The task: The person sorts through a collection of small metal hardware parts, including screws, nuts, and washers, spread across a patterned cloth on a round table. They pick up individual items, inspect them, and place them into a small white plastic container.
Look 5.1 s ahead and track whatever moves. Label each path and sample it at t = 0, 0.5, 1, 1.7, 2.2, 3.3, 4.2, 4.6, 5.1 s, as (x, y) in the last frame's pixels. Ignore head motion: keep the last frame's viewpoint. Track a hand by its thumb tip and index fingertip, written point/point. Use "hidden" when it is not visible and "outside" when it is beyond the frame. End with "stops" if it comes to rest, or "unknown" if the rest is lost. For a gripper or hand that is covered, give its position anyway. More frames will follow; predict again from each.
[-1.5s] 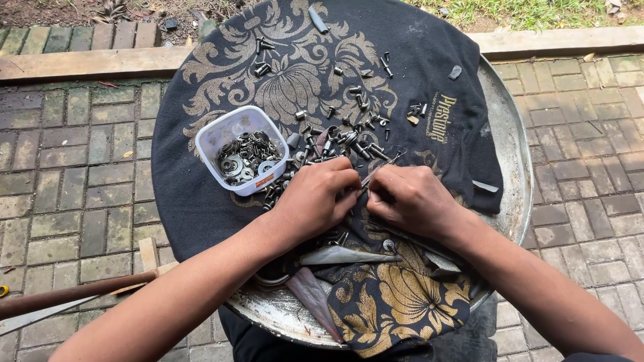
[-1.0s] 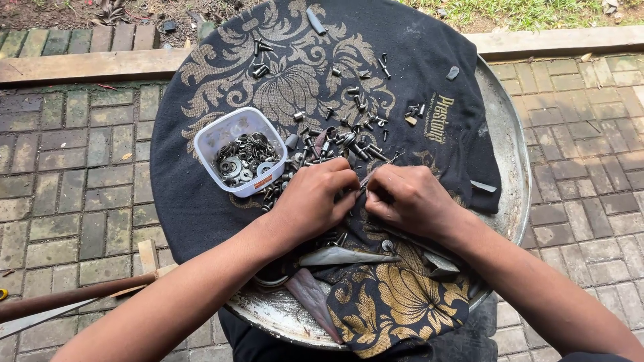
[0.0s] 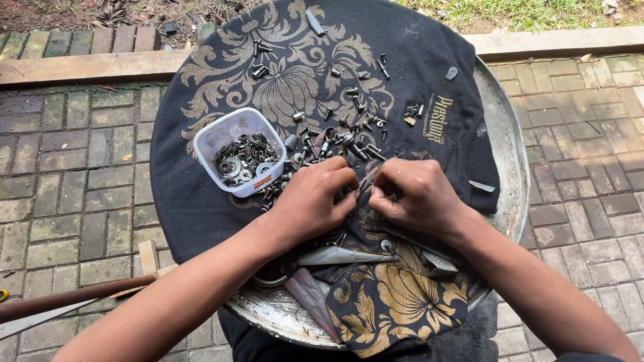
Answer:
right hand: (374, 185)/(380, 190) (370, 190)/(375, 192) (368, 191)/(375, 193) stops

